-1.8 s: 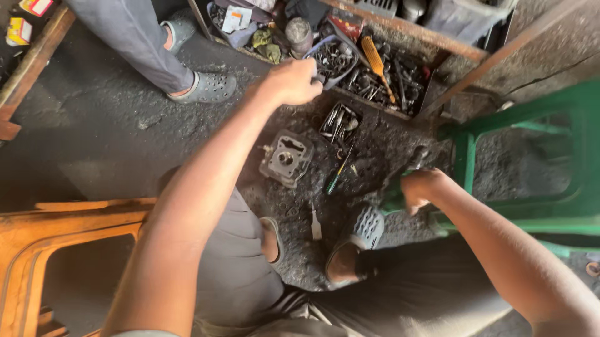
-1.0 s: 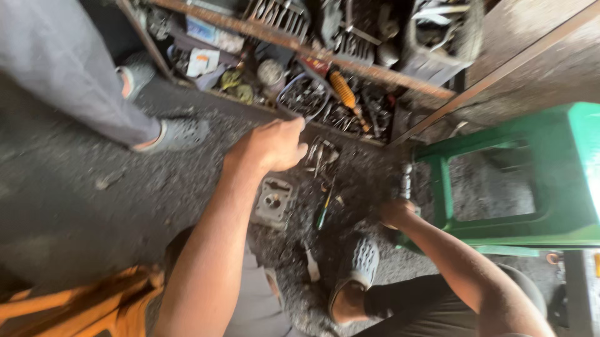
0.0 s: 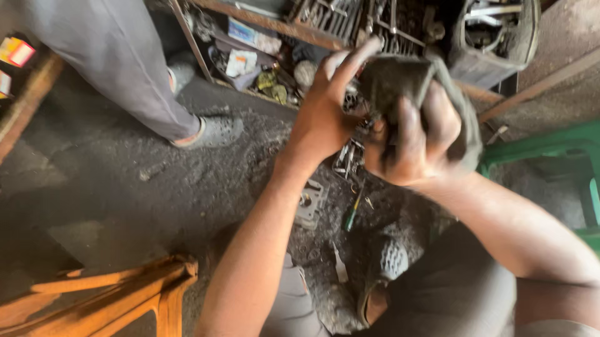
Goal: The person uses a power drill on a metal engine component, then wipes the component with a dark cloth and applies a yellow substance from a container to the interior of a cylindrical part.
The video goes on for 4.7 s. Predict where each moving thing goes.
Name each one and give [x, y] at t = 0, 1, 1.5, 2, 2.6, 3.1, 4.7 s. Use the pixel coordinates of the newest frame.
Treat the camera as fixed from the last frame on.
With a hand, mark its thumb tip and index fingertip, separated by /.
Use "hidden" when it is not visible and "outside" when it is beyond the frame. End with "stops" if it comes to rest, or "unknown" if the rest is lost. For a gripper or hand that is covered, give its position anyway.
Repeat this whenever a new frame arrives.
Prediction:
dark gray cloth: [412, 92] [409, 125] [393, 193] [414, 167] [402, 112] [358, 159] hidden
left hand: [375, 108]/[375, 43] [393, 131]/[403, 82] [401, 173]/[435, 105] [418, 145]/[409, 130] [385, 125]/[388, 87] [374, 164]/[400, 139] [318, 149]/[310, 137]
right hand: [396, 131]/[411, 95] [376, 171]/[425, 138] [377, 183]/[377, 161] [395, 139]/[370, 145] [393, 120]/[404, 97] [356, 157]/[350, 164] [456, 75]/[447, 49]

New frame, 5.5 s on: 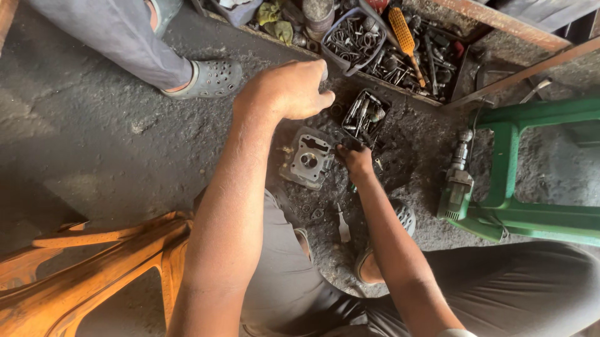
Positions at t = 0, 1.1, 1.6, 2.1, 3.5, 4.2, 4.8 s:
finned metal cylinder head: [309, 158] [309, 158] [309, 158] [308, 153] outside outside hidden
left hand: [325, 98]/[313, 81] [328, 96]/[313, 83] [329, 97]/[314, 80] [333, 97]/[323, 71] [372, 102]/[351, 80] [375, 111]/[356, 95] [393, 114]/[380, 92]
right hand: [340, 147]/[340, 143] [337, 160]/[330, 162] [320, 172]/[326, 168] [327, 175]/[307, 158] outside outside [515, 285]/[540, 285]

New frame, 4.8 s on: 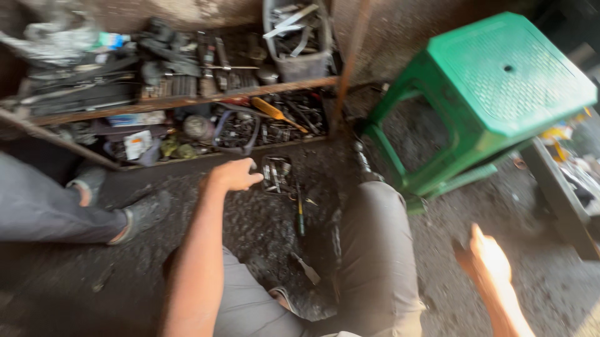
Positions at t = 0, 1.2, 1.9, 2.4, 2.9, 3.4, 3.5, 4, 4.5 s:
small jar of black paste: hidden hidden [229, 138] [218, 156] [258, 100] [254, 108] [259, 105] [255, 80] [227, 61]
yellow screw lid: hidden hidden [233, 145] [223, 160] [223, 153] [215, 146] [214, 144] [175, 125] [172, 123]
left hand: [260, 178]/[252, 168] [236, 175]/[228, 170] [242, 175]/[200, 110] [235, 188]/[196, 123] [236, 181]/[203, 124] [225, 167]/[202, 126] [225, 168]/[199, 123] [201, 142]/[153, 110] [199, 142]/[149, 112]

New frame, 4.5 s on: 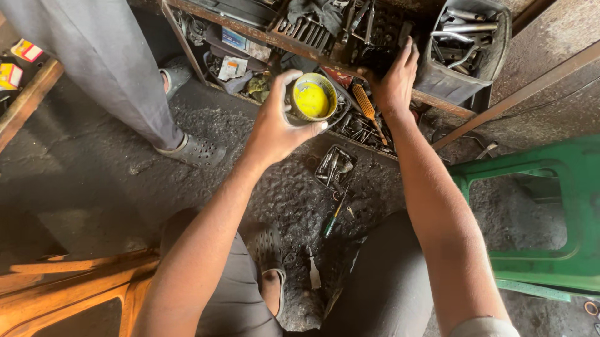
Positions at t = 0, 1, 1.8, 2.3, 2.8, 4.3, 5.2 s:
small jar of black paste: [377, 62] [362, 66] stops
yellow screw lid: [312, 97] [306, 98] [321, 148] [322, 139] [325, 130] [325, 119] [319, 112]
left hand: [325, 130]/[299, 74] [291, 73]/[323, 87] [334, 120]/[328, 153] [332, 115]/[327, 138] [331, 117]/[323, 124] [311, 111]/[340, 98] [298, 99]/[324, 84]
right hand: [364, 74]/[413, 37] [374, 161]/[353, 123] [368, 154]/[327, 132] [367, 167]/[336, 126] [341, 191]/[328, 135] [333, 182]/[323, 128] [354, 178]/[323, 135]

